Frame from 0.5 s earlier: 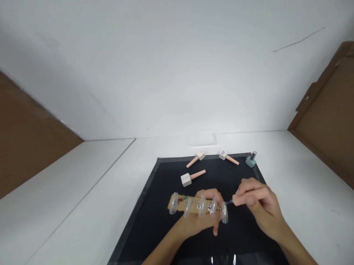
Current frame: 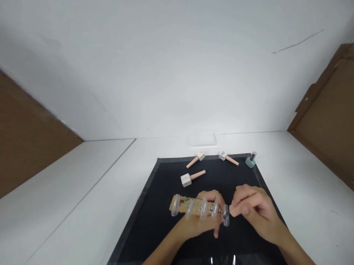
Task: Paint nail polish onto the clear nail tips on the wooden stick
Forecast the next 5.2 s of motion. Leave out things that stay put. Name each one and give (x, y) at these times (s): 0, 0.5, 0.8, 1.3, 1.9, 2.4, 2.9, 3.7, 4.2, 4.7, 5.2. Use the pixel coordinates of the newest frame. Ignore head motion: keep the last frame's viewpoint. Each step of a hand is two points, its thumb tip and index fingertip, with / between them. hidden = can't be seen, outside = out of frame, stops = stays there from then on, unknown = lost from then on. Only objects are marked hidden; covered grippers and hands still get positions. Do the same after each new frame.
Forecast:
pink-handled nail polish brush: (243, 205) (245, 203) (245, 205) (245, 203) (243, 206) (246, 197) (247, 194) (245, 200) (245, 201) (246, 200) (246, 204)
left hand: (230, 221)/(220, 214) (230, 219)/(221, 212) (228, 217)/(220, 213) (226, 220)/(218, 214) (224, 223)/(217, 216) (228, 221)/(220, 215) (231, 221)/(220, 214) (234, 218)/(220, 213) (237, 219)/(222, 211) (226, 223)/(216, 212) (222, 223)/(215, 213)
right hand: (243, 204)/(232, 216) (243, 205)/(231, 217) (244, 205)/(229, 216) (248, 205)/(238, 218) (246, 206)/(234, 217) (250, 197)/(232, 204) (249, 193)/(231, 198) (247, 199)/(230, 207) (245, 199)/(235, 213) (247, 199)/(229, 209) (248, 201)/(232, 215)

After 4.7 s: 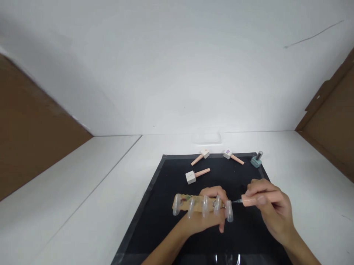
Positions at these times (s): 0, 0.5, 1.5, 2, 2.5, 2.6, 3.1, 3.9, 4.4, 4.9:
wooden stick with clear nail tips: (202, 204) (200, 205) (196, 198) (202, 197) (203, 199) (204, 199) (204, 202) (202, 202) stops
pink-handled nail polish brush: (257, 199) (258, 202) (258, 202) (253, 207) (252, 206) (253, 206) (251, 202) (246, 202) (247, 201) (252, 208)
left hand: (234, 221)/(223, 209) (230, 220)/(222, 211) (219, 216)/(217, 208) (225, 219)/(217, 208) (227, 224)/(219, 210) (227, 222)/(221, 211) (229, 219)/(224, 211) (227, 219)/(222, 211) (232, 221)/(220, 212) (231, 219)/(220, 212)
right hand: (259, 197)/(239, 207) (260, 200)/(241, 213) (261, 201)/(240, 212) (257, 216)/(233, 218) (254, 217)/(230, 217) (254, 218)/(231, 215) (250, 206)/(241, 212) (239, 212)/(241, 218) (235, 206)/(239, 216) (244, 211)/(241, 220)

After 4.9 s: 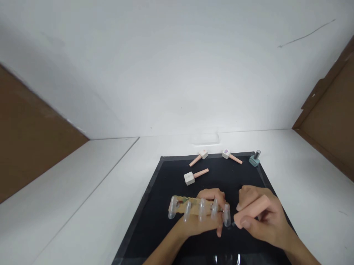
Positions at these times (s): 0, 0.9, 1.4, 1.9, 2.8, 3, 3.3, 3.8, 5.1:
pink-handled nail polish brush: (249, 212) (256, 204) (257, 207) (253, 203) (258, 201) (258, 201) (257, 200) (258, 200) (252, 206)
left hand: (229, 222)/(218, 215) (225, 224)/(220, 215) (226, 227)/(219, 217) (228, 225)/(219, 217) (226, 221)/(221, 213) (228, 223)/(223, 211) (232, 218)/(224, 206) (230, 217)/(223, 207) (233, 219)/(221, 208)
right hand: (241, 216)/(238, 224) (255, 208)/(246, 212) (256, 217)/(247, 215) (244, 209)/(238, 213) (254, 204)/(247, 208) (255, 204)/(247, 209) (254, 203)/(247, 208) (255, 201)/(247, 206) (248, 212)/(238, 218)

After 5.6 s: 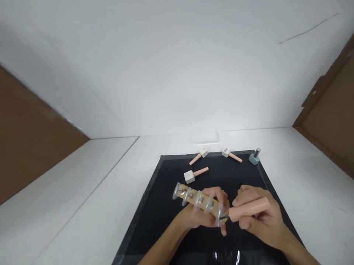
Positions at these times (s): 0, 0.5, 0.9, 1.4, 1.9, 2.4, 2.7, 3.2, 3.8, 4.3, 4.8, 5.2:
pink-handled nail polish brush: (246, 211) (246, 210) (247, 205) (243, 203) (248, 196) (247, 199) (248, 197) (246, 194) (245, 208) (245, 206) (248, 207) (248, 205)
left hand: (225, 235)/(216, 212) (215, 231)/(216, 215) (213, 234)/(215, 212) (219, 232)/(220, 210) (219, 235)/(219, 211) (220, 230)/(220, 207) (222, 227)/(222, 206) (225, 231)/(223, 209) (232, 227)/(218, 211) (230, 222)/(217, 211) (230, 218)/(221, 212) (231, 210)/(222, 206)
right hand: (242, 226)/(223, 219) (243, 227)/(227, 226) (244, 220)/(229, 212) (239, 209)/(233, 214) (242, 202)/(237, 207) (242, 204)/(238, 210) (241, 197)/(238, 204) (236, 192)/(242, 206) (240, 209)/(240, 218) (240, 210)/(238, 218) (242, 209)/(243, 221) (235, 201)/(246, 219)

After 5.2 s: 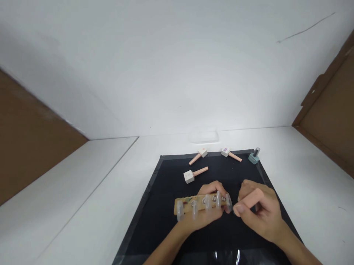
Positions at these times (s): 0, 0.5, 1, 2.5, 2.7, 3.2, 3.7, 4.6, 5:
wooden stick with clear nail tips: (202, 203) (202, 203) (200, 202) (200, 205) (200, 206) (200, 206) (194, 202) (192, 193) (192, 193)
pink-handled nail polish brush: (247, 202) (246, 197) (247, 200) (250, 178) (257, 181) (259, 195) (251, 191) (232, 184) (232, 185)
left hand: (230, 208)/(221, 204) (231, 209)/(221, 203) (230, 209)/(220, 202) (229, 224)/(221, 207) (231, 220)/(222, 206) (228, 211)/(222, 203) (219, 205)/(217, 202) (216, 193)/(214, 192) (216, 193)/(213, 193)
right hand: (234, 199)/(244, 217) (237, 192)/(248, 214) (235, 195)/(239, 213) (242, 180)/(245, 188) (252, 180)/(251, 188) (261, 190)/(254, 202) (251, 182)/(243, 188) (227, 178)/(233, 192) (227, 179)/(233, 192)

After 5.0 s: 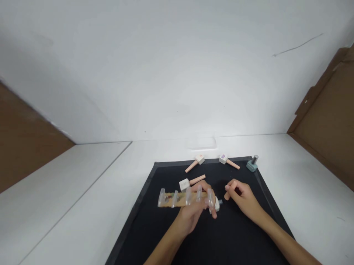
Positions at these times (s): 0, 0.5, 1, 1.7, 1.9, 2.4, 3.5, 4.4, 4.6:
wooden stick with clear nail tips: (186, 199) (185, 202) (189, 203) (190, 200) (189, 201) (191, 203) (195, 207) (192, 209) (192, 209)
pink-handled nail polish brush: (230, 191) (240, 197) (240, 200) (241, 201) (240, 203) (240, 208) (238, 202) (237, 205) (236, 208)
left hand: (212, 199)/(209, 199) (211, 203)/(210, 203) (216, 207)/(213, 206) (216, 203)/(213, 203) (215, 205)/(212, 204) (221, 212)/(212, 206) (227, 222)/(216, 216) stops
right hand: (224, 184)/(231, 199) (245, 189)/(235, 194) (244, 199)/(234, 198) (242, 208)/(231, 204) (243, 207)/(233, 203) (243, 210)/(231, 207) (239, 210)/(225, 211) (240, 214)/(225, 219) (240, 214)/(226, 219)

